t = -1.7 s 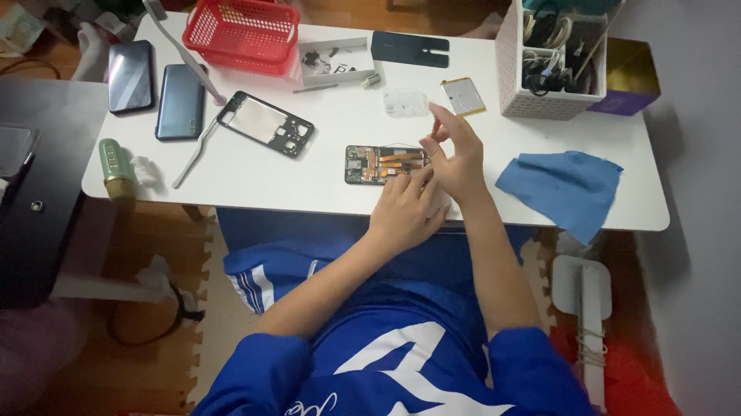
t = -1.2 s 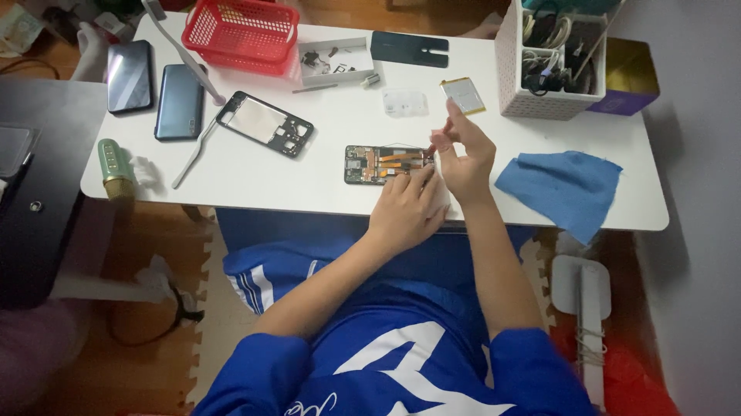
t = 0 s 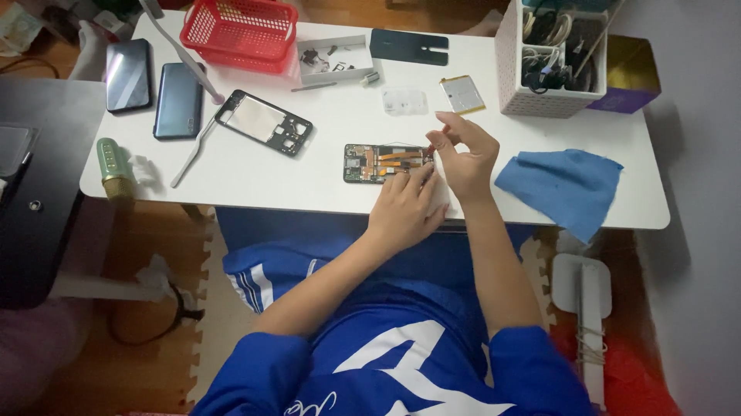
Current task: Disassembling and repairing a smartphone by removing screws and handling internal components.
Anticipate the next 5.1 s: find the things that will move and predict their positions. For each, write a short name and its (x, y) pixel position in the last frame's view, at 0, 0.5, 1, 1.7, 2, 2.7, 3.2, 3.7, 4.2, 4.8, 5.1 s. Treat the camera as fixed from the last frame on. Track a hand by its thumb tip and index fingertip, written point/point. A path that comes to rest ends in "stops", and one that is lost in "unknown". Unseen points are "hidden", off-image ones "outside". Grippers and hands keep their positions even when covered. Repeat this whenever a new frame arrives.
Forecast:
right hand: (425, 131)/(436, 112) (430, 131)/(436, 114) (425, 135)/(435, 118) (415, 140)/(422, 124) (431, 137)/(439, 113) (447, 136)/(442, 105) (437, 134)/(447, 106) (444, 131)/(450, 105) (443, 135)/(448, 104) (429, 137)/(431, 109) (433, 133)/(438, 109)

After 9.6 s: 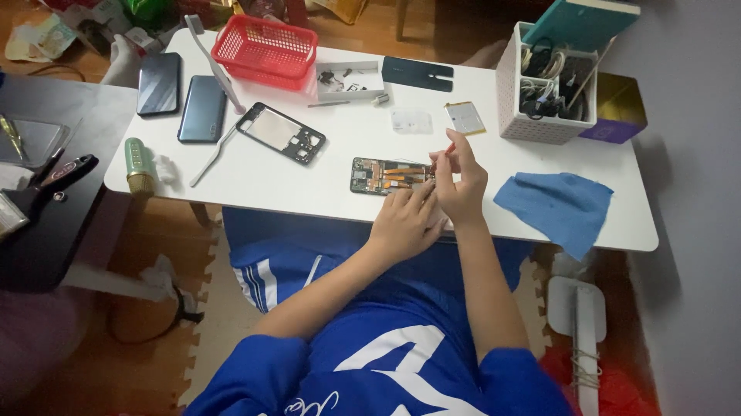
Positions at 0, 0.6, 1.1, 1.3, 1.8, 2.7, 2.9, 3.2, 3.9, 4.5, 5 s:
red precision screwdriver: (446, 153) (446, 155) (446, 155) (445, 152) (467, 154) (467, 157) (467, 157) (466, 157) (466, 159) (482, 117) (445, 123)
opened phone with exposed circuitry: (394, 177) (394, 177) (394, 177) (394, 177) (393, 177) (418, 178) stops
left hand: (442, 222)/(437, 194) (442, 222)/(437, 192) (442, 222)/(437, 193) (442, 222)/(437, 195) (437, 227)/(440, 207) (407, 216)/(396, 185) (404, 218)/(396, 184) (361, 195)/(343, 163) (367, 181)/(363, 151) (396, 141)/(395, 109) (400, 129)/(404, 120)
right hand: (441, 156)/(447, 132) (433, 157)/(447, 136) (432, 154)/(448, 134) (438, 155)/(445, 133) (463, 149)/(488, 131) (468, 149)/(487, 130) (468, 149)/(484, 130) (467, 151)/(482, 132) (471, 149)/(484, 131) (487, 107)/(504, 76) (432, 124)/(434, 122)

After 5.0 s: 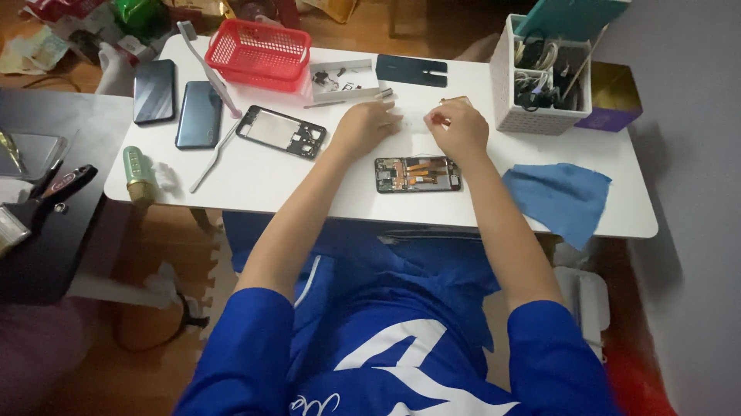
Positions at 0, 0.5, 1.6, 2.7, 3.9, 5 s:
white box of small parts: (343, 80) (343, 80) (346, 85) (376, 131) stops
left hand: (397, 127)/(400, 118) (391, 126)/(394, 118) (343, 104)/(349, 109) (355, 115)/(364, 103) (356, 129)/(356, 129) (349, 111)/(354, 112)

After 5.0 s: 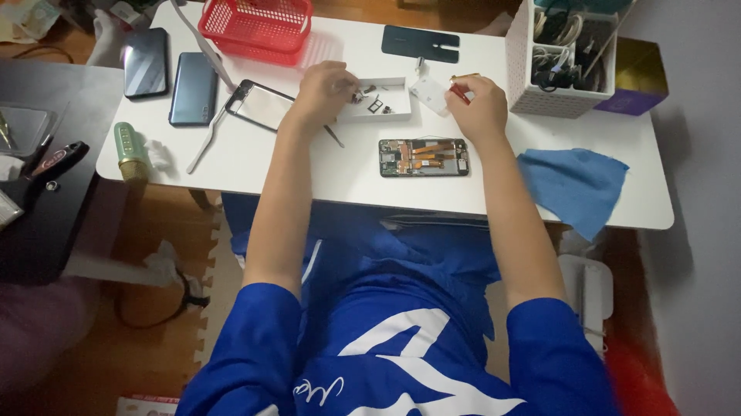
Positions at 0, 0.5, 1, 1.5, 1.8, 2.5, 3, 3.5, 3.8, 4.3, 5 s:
left hand: (352, 87)/(357, 89) (327, 79)/(343, 86) (383, 119)/(374, 87) (398, 119)/(400, 107) (390, 107)/(390, 108) (394, 138)/(394, 138) (398, 150)/(404, 149) (397, 153)/(399, 151) (396, 152)/(399, 150) (394, 149)/(396, 147) (398, 165)/(405, 149)

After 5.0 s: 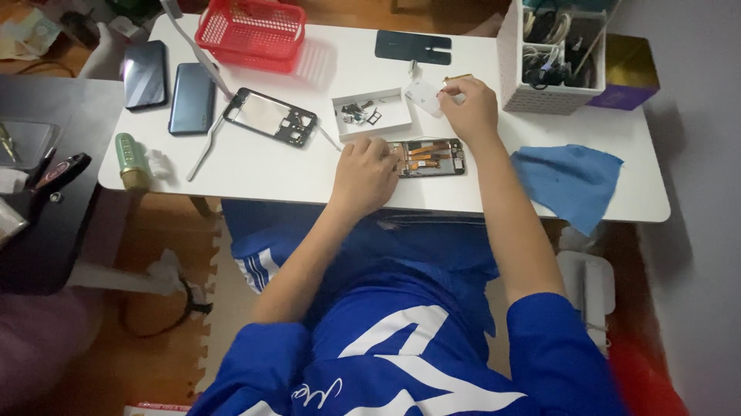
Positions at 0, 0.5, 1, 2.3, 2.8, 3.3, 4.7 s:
red precision screwdriver: (450, 94) (450, 92) (463, 93) (479, 124) stops
left hand: (392, 166)/(399, 150) (399, 173)/(391, 158) (396, 167)/(393, 154) (379, 154)/(379, 147) stops
right hand: (443, 94)/(440, 92) (440, 92)/(442, 89) (453, 90)/(451, 92) (394, 147)/(404, 137) (395, 145)/(396, 139) stops

